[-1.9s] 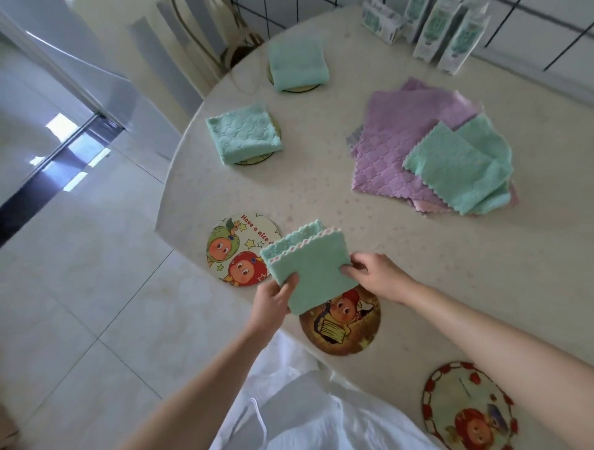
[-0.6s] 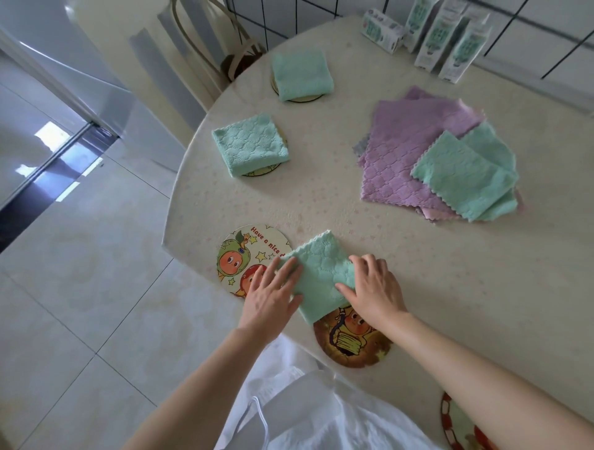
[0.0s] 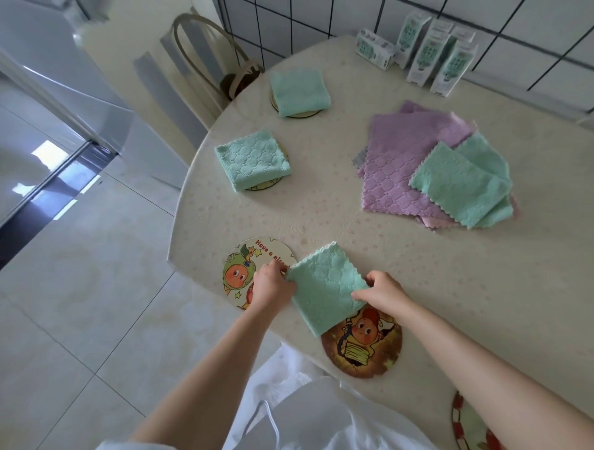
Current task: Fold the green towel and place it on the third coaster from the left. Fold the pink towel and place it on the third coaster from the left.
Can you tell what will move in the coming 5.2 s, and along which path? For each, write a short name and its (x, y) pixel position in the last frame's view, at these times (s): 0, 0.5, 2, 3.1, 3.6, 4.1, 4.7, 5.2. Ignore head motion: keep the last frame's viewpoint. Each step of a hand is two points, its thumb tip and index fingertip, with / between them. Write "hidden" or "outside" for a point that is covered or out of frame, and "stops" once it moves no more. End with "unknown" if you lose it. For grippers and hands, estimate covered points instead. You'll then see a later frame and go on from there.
green quilted towel: (326, 287) (283, 267) (274, 278) stops
pink and green two-sided towel: (463, 182) (463, 182) (463, 182) (480, 162) (508, 115) (456, 194) (391, 313) (392, 320)
left hand: (287, 281)/(287, 269) (250, 262)/(249, 255) (366, 217)/(371, 210) (459, 161)/(462, 157) (506, 54)/(510, 49) (399, 180)/(405, 172) (306, 348)/(325, 340) (325, 300)/(330, 305)
right hand: (353, 297)/(361, 290) (316, 275)/(318, 270) (453, 247)/(449, 245) (514, 190)/(512, 182) outside (506, 227)/(527, 230) (454, 387)/(458, 393) (478, 349)/(470, 356)

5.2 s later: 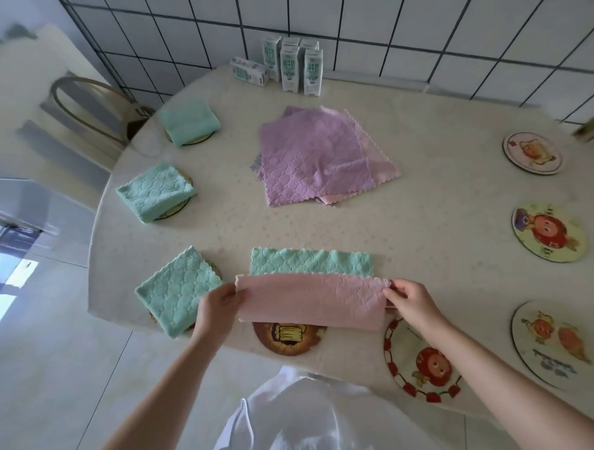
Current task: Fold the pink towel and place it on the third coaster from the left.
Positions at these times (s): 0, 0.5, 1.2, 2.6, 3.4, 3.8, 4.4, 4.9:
pink and green two-sided towel: (312, 292) (314, 281) (313, 280) (312, 279) (317, 300) (315, 311) (302, 304) (291, 297)
left hand: (243, 294)/(248, 295) (249, 261)/(255, 271) (248, 253)/(250, 257) (270, 331)/(271, 299) (342, 342)/(341, 317) (325, 351)/(339, 326) (295, 345)/(308, 326) (270, 296)/(281, 310)
right hand: (386, 291)/(382, 299) (378, 266)/(375, 270) (374, 262)/(374, 266) (374, 319)/(358, 309) (366, 347)/(352, 344) (378, 307)/(332, 298) (352, 312)/(338, 308) (311, 276)/(330, 279)

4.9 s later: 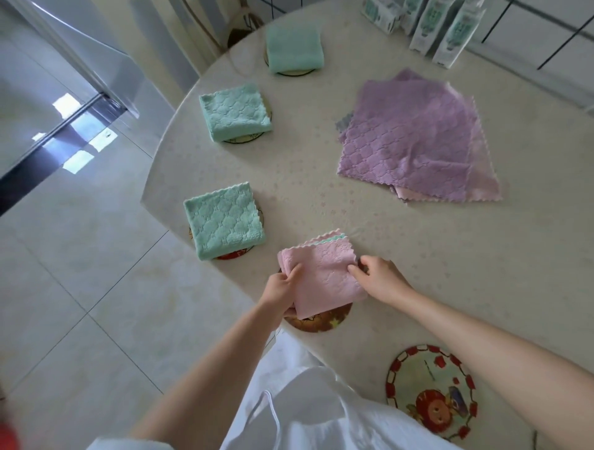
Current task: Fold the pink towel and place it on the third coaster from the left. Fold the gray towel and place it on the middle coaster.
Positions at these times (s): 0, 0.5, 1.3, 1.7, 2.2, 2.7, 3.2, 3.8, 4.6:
pink and green two-sided towel: (320, 275) (322, 272) (319, 272) (320, 272) (312, 290) (312, 285) stops
purple and gray two-sided towel: (409, 139) (409, 139) (409, 139) (409, 139) (409, 139) (409, 139) (409, 139) (409, 135) (421, 110)
left hand: (302, 265)/(306, 282) (292, 257)/(303, 282) (284, 252)/(278, 254) (288, 253)/(283, 244) (275, 274)/(269, 267) (277, 261)/(281, 251) (335, 212)/(340, 201) (345, 179)/(359, 169) (362, 104)/(366, 106)
right hand: (350, 265)/(368, 277) (338, 235)/(344, 241) (353, 280)/(369, 280) (349, 284)/(357, 288) (348, 303)/(352, 305) (393, 305)/(392, 299) (445, 236)/(445, 233) (435, 206)/(433, 193) (489, 120)/(484, 121)

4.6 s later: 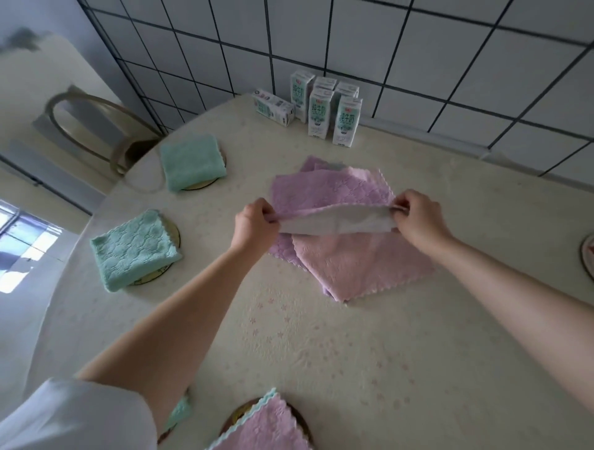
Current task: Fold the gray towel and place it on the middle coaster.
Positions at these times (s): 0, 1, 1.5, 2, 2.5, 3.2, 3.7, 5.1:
purple and gray two-sided towel: (331, 204) (448, 367) outside outside (436, 435) (434, 429) (447, 442) outside
left hand: (267, 218)/(273, 218) (375, 414)/(395, 404) outside outside (358, 405)/(365, 413) (351, 395)/(340, 394) outside outside
right hand: (397, 207)/(393, 208) (573, 428)/(567, 413) outside outside (513, 405)/(513, 419) (513, 395)/(515, 403) outside outside

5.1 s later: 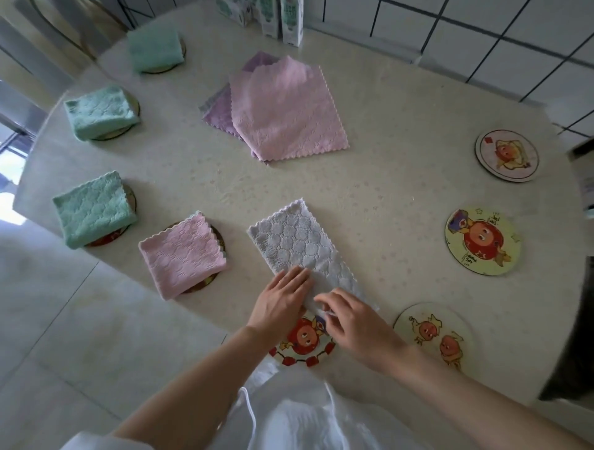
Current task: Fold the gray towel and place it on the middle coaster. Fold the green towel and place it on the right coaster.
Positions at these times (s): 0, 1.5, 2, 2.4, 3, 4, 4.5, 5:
purple and gray two-sided towel: (306, 255) (295, 257) (296, 257) (297, 257) (301, 263) (305, 318) (305, 310) (305, 310)
left hand: (307, 306)/(312, 276) (275, 263)/(276, 273) (259, 244)/(251, 244) (262, 237)/(260, 232) (264, 252)/(257, 244) (258, 302)/(257, 293) (251, 201)/(256, 194) (268, 161)/(268, 152)
right hand: (325, 314)/(316, 299) (320, 250)/(338, 258) (313, 257)/(332, 255) (322, 262)/(338, 253) (334, 268)/(336, 266) (351, 317)/(355, 310) (346, 207)/(346, 204) (317, 158)/(317, 149)

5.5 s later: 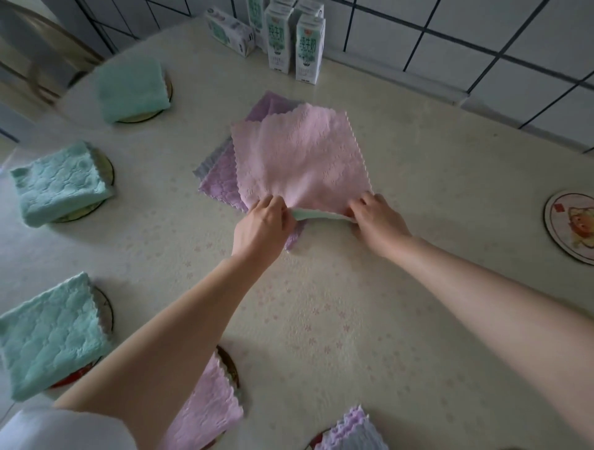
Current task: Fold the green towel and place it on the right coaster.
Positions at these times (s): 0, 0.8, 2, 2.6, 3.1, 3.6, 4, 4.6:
pink and green two-sided towel: (301, 162) (349, 140) outside (485, 392) (477, 376) (473, 371) (494, 385) (486, 388)
left hand: (287, 208)/(280, 217) (257, 152)/(275, 143) outside (396, 383)/(403, 392) (386, 348)/(386, 349) (383, 344)/(378, 348) (436, 420)/(444, 388) outside/(414, 433)
right hand: (360, 221)/(357, 213) (443, 127)/(439, 117) outside (568, 355)/(549, 344) (546, 337)/(539, 332) (536, 326)/(540, 334) (563, 388)/(557, 359) outside/(538, 420)

